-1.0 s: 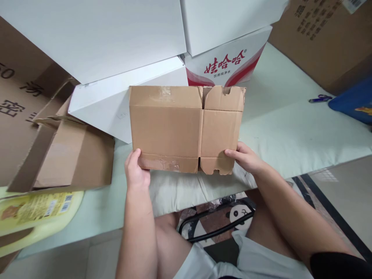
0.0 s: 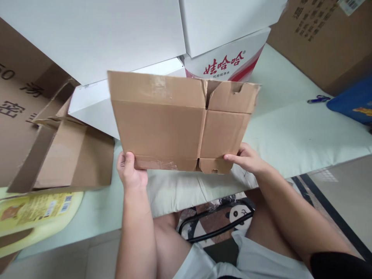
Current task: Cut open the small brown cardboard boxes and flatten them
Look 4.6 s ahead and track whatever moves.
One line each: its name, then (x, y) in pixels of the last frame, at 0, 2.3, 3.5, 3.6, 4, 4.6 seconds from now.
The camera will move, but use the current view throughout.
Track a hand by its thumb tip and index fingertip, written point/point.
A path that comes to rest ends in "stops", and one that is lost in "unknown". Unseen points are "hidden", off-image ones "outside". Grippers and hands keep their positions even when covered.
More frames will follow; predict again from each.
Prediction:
flattened brown cardboard box: (183, 124) (275, 70) (278, 72) stops
small brown cardboard box with taped bottom: (67, 155) (67, 155) (71, 166) (77, 160) (139, 190) (172, 181)
left hand: (129, 150)/(131, 156) (150, 160)/(138, 172) (144, 205)/(121, 210) (138, 224)/(112, 232) outside/(17, 250) (137, 157)/(131, 144)
right hand: (225, 157)/(220, 156) (245, 95)/(252, 104) (66, 184)/(66, 185) (77, 180)/(76, 182) (154, 208)/(162, 216) (208, 192)/(207, 205)

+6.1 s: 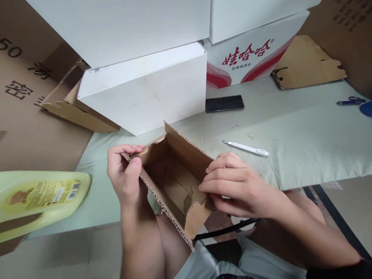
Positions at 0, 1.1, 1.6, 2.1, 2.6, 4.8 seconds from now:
small brown cardboard box with taped bottom: (171, 182) (171, 179) (174, 177) (185, 167) (188, 158) (216, 161)
left hand: (140, 158)/(132, 154) (138, 159)/(131, 154) (139, 159)/(131, 155) (130, 161)/(127, 158) unknown
right hand: (210, 192)/(201, 194) (215, 189)/(207, 200) (216, 189)/(208, 201) (217, 185)/(212, 197) (213, 178)/(207, 179) (233, 144)/(217, 124)

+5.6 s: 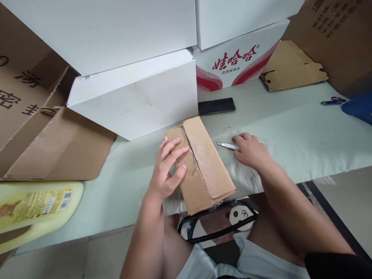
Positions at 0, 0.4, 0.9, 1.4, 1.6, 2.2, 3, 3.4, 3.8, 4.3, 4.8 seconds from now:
small brown cardboard box with taped bottom: (199, 165) (202, 166) (225, 180) stops
white utility knife: (234, 147) (234, 135) (280, 139) (261, 154) (254, 156) (254, 159) (255, 163) (258, 163) (256, 165) stops
left hand: (183, 164)/(188, 149) (186, 165)/(191, 150) (208, 178)/(214, 161) (209, 179)/(215, 163) (209, 179)/(215, 162) (211, 180)/(216, 163) (211, 179)/(216, 163) (210, 179)/(215, 163) stops
right hand: (238, 148)/(233, 141) (231, 137)/(229, 136) (260, 134)/(255, 135) (230, 147)/(237, 148) (226, 154)/(229, 151) (226, 152)/(229, 152) (229, 156)/(233, 157) (230, 157)/(232, 155) (228, 157)/(230, 157) stops

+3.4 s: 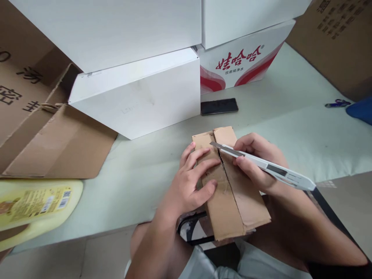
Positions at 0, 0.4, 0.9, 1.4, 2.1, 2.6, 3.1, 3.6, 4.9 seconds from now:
small brown cardboard box with taped bottom: (230, 184) (229, 183) (229, 183) (229, 183) (224, 178) (225, 178) (225, 178) (226, 178) (228, 180)
white utility knife: (264, 165) (263, 167) (262, 166) (262, 167) (269, 165) (265, 160) (280, 176) (279, 181) (283, 187)
left hand: (213, 180)/(218, 163) (212, 180)/(217, 163) (212, 179)/(217, 162) (211, 179)/(217, 162) (205, 173)/(211, 159) (207, 174)/(206, 151) (209, 174)/(209, 156) (208, 174)/(213, 163) (210, 175)/(215, 164)
right hand: (234, 157)/(237, 156) (233, 158)/(235, 158) (231, 159)/(235, 158) (232, 160)/(234, 158) (237, 156)/(232, 149) (236, 153)/(230, 145) (236, 164)/(242, 167) (239, 167)/(242, 171) (243, 174)/(247, 178)

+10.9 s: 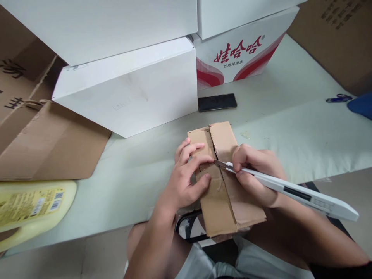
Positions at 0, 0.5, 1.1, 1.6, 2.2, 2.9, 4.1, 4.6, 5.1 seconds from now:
small brown cardboard box with taped bottom: (225, 178) (225, 177) (225, 177) (224, 177) (213, 175) (219, 176) (218, 178) stops
white utility knife: (284, 187) (283, 188) (292, 183) (289, 180) (261, 176) (294, 208) (271, 204) (279, 206) (265, 205)
left hand: (210, 173)/(212, 162) (208, 172)/(213, 161) (193, 166)/(198, 169) (205, 168)/(204, 157) (202, 170)/(200, 156) (208, 172)/(209, 156) (209, 170)/(210, 158) (211, 165)/(206, 157) (211, 164)/(205, 159)
right hand: (239, 172)/(240, 175) (239, 173)/(239, 175) (242, 169)/(243, 171) (242, 160)/(244, 160) (221, 161)/(223, 158) (231, 172)/(241, 174) (226, 173)/(229, 172) (226, 175)/(229, 175) (226, 174)/(231, 176)

